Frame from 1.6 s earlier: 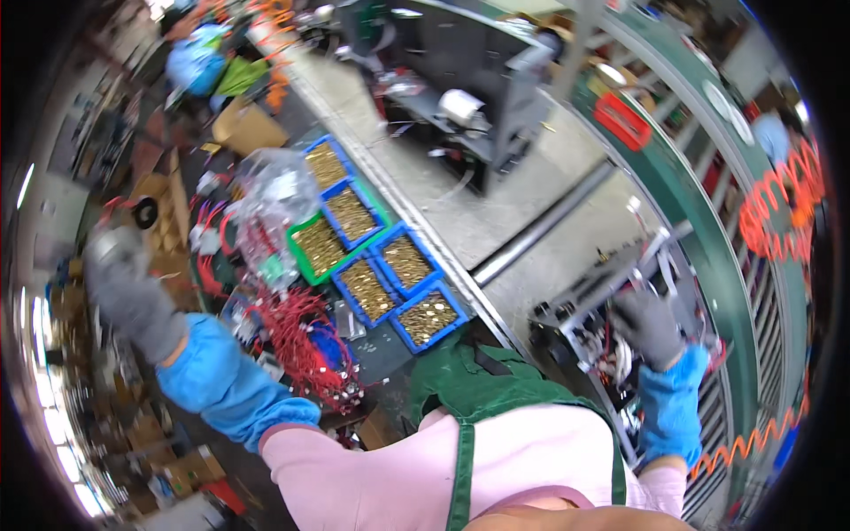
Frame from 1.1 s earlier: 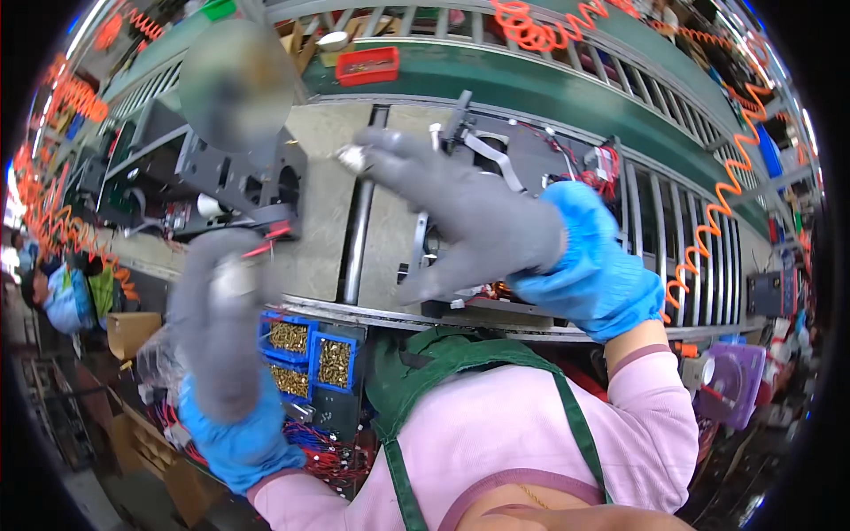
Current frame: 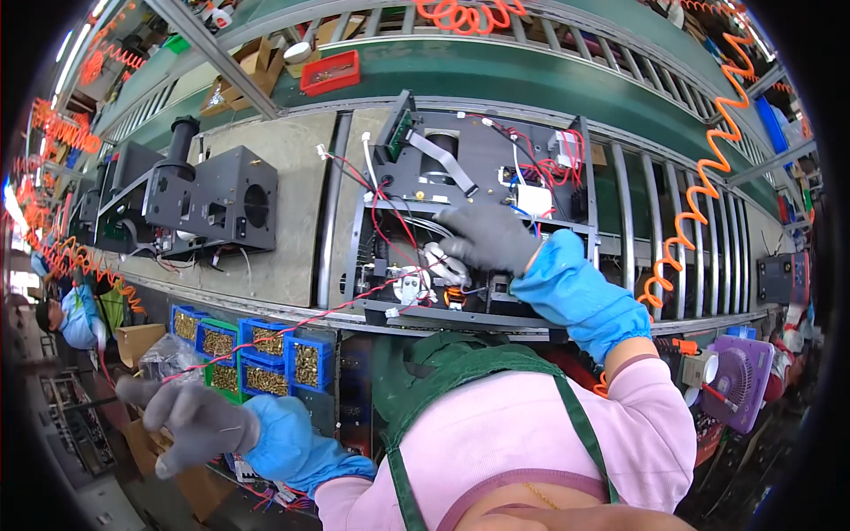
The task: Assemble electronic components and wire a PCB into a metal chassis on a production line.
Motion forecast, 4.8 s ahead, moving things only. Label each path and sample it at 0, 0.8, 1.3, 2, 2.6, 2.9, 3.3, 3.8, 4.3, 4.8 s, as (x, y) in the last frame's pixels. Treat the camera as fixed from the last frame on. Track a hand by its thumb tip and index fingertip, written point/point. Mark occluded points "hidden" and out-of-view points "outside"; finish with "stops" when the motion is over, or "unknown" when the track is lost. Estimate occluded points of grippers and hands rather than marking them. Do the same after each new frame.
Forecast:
long twisted red and black wire: (312, 320) (337, 243) (427, 313) (426, 304) (428, 301) (427, 306) (430, 304) (428, 302) (420, 303) (418, 304)
left hand: (158, 464)/(123, 389) (429, 278)/(434, 276) (387, 217)/(392, 218) (383, 218)/(388, 217) (384, 220)/(389, 220) (378, 222)/(375, 217) (378, 220)/(379, 219) (380, 221)/(380, 215) (378, 228)/(373, 220) (376, 226)/(374, 220)
right hand: (450, 247)/(448, 217) (368, 236)/(355, 220) (408, 193)/(405, 186) (400, 200)/(392, 199) (403, 203)/(380, 207) (400, 204)/(380, 207) (399, 206)/(379, 207) (395, 203)/(384, 207) (393, 209)/(376, 214) (389, 207)/(378, 214)

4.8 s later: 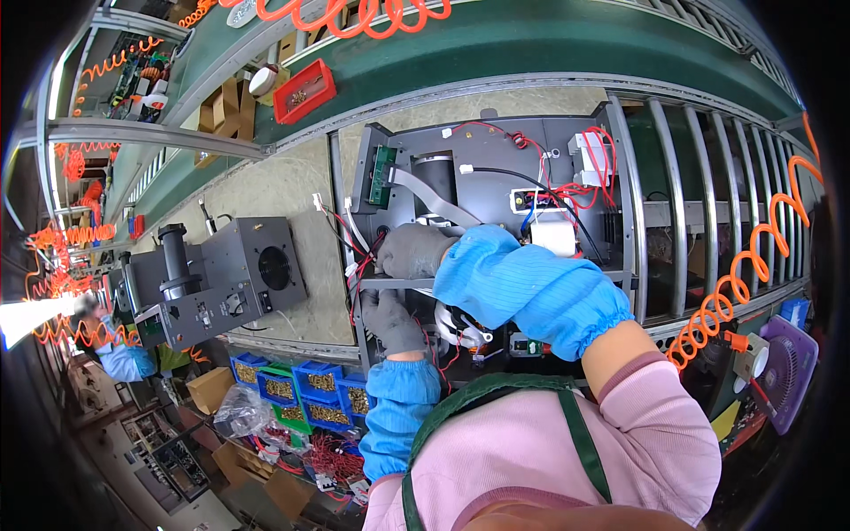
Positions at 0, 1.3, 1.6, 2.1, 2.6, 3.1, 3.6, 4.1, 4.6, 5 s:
long twisted red and black wire: (441, 358) (446, 350) (446, 347) (399, 378) (407, 362) (410, 362) (411, 364) (409, 361) (408, 362) (382, 304)
left hand: (386, 281)/(382, 273) (391, 297)/(394, 287) (389, 294)/(381, 271) (353, 408)/(365, 382) (371, 341)/(374, 322) (368, 335)/(372, 316) (371, 339)/(372, 320) (372, 336)/(374, 316) (376, 333)/(381, 314) (363, 339)/(349, 300)
right hand: (391, 266)/(384, 270) (391, 267)/(381, 256) (394, 268)/(389, 262) (397, 268)/(390, 258) (404, 267)/(397, 252) (400, 258)/(404, 245) (391, 242)/(398, 231) (392, 264)/(392, 252) (393, 263)/(391, 253) (370, 202)/(362, 195)

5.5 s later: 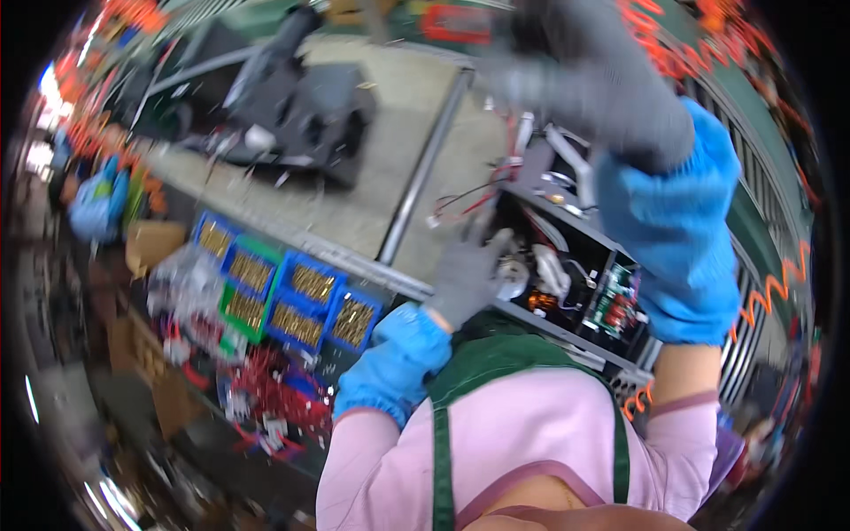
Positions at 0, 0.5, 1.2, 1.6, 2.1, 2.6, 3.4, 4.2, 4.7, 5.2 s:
open dark metal chassis with circuit boards: (571, 246) (580, 232) (576, 239) (575, 236) (571, 232) (572, 234) (574, 236) (580, 236) (570, 227) (563, 228)
long twisted red and black wire: (511, 159) (497, 190) (497, 190) (497, 190) (497, 190) (497, 190) (497, 190) hidden hidden hidden
left hand: (505, 266)/(505, 232) (334, 291)/(330, 280) (270, 290)/(264, 283) (275, 284)/(269, 280) (262, 295)/(252, 303) (261, 304)/(257, 309) (251, 302)/(240, 304) (245, 232)/(240, 226) (571, 270)/(564, 263) (572, 265)/(567, 260)
right hand: (533, 45)/outside (574, 268)/(578, 253) (592, 296)/(593, 284) (580, 294)/(580, 281) (579, 273)/(577, 263) (597, 285)/(598, 273) (605, 290)/(606, 280) (635, 312)/(646, 299) (630, 335)/(645, 325) (627, 335)/(644, 325)

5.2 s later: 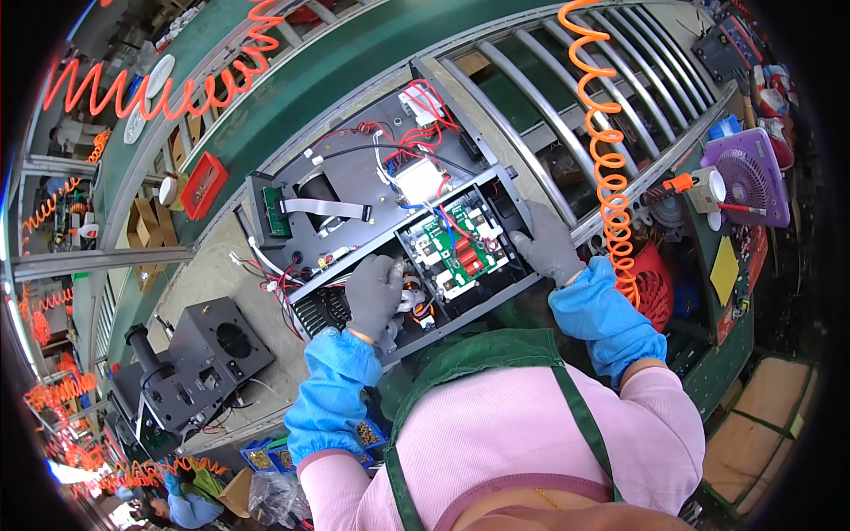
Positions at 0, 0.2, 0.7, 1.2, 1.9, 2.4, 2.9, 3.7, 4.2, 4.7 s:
pneumatic screwdriver with orange coiled hose: hidden hidden hidden (591, 298) (632, 258) (510, 220) (494, 172) (514, 157) (510, 155) (482, 178)
left hand: (399, 268)/(391, 270) (400, 271)/(393, 272) (407, 265)/(400, 265) (396, 262)/(395, 258) (551, 309)/(541, 272) (522, 318)/(516, 281) (332, 291)/(399, 253) (398, 280)/(408, 259) (390, 267)/(406, 251) (405, 266)/(398, 261)
right hand: (517, 235)/(524, 205) (516, 237)/(523, 208) (517, 232)/(529, 205) (580, 283)/(582, 286) (656, 194)/(655, 198) (533, 277)/(457, 266) (469, 191)/(464, 214) (508, 157)/(469, 171) (514, 138)/(469, 145) (431, 205)/(429, 154)

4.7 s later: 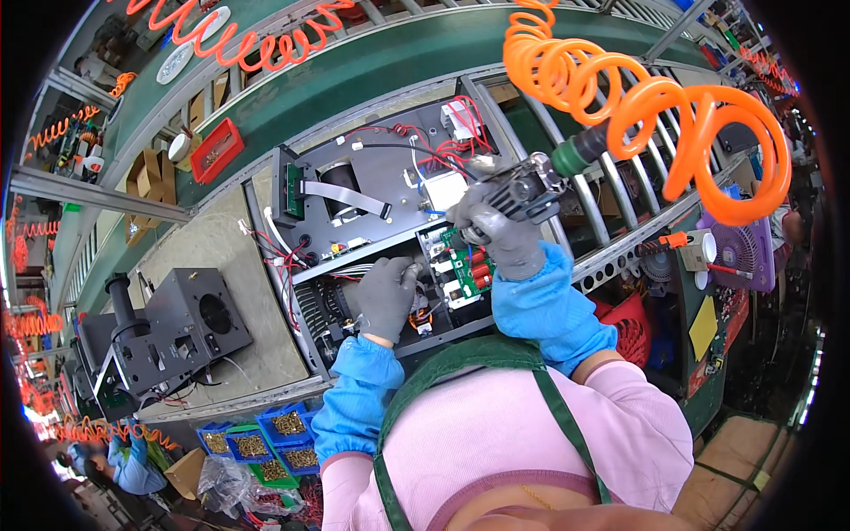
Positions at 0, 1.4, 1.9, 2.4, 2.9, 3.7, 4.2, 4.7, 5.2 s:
pneumatic screwdriver with orange coiled hose: (518, 196) (458, 232) (473, 232) (523, 213) (589, 231) (547, 258) (494, 309) (488, 312) (573, 261)
left hand: (415, 269)/(409, 263) (369, 293)/(375, 271) (379, 297)/(393, 277) (389, 304)/(398, 284) (419, 292)/(424, 274) (431, 316)/(430, 304) (437, 316)/(436, 309) (397, 299)/(406, 282) (396, 289)/(412, 276)
right hand: (468, 211)/(473, 165) (422, 252)/(429, 223) (422, 248)/(431, 214) (468, 243)/(474, 190) (564, 232)/(540, 235) (499, 274)/(504, 228) (452, 327)/(459, 293) (448, 329)/(453, 292) (513, 273)/(514, 252)

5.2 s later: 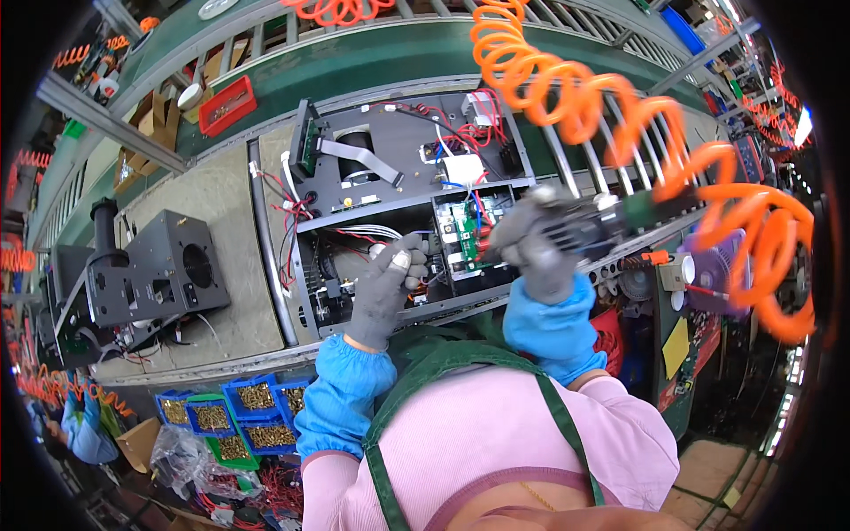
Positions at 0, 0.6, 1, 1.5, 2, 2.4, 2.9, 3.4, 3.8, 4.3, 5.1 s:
pneumatic screwdriver with orange coiled hose: (584, 226) (631, 210) (637, 229) (617, 216) (586, 211) (564, 216) (546, 219) (545, 210) (649, 201) (640, 196) (634, 194)
left hand: (404, 248)/(418, 241) (466, 248)/(472, 245) (455, 226)/(463, 217) (456, 229)/(471, 230) (454, 222)/(469, 220) (456, 222)/(467, 218) (468, 222)/(474, 219) (475, 219)/(489, 211) (448, 169)/(455, 172) (472, 197)/(482, 197) (480, 197)/(483, 198)
right hand: (530, 231)/(530, 215) (631, 206)/(605, 203) (643, 220)/(637, 190) (591, 211)/(582, 199) (540, 206)/(555, 162) (516, 218)/(525, 186) (515, 207)/(514, 187) (499, 224)/(506, 181) (644, 196)/(628, 177) (640, 192)/(624, 177) (645, 192)/(633, 171)

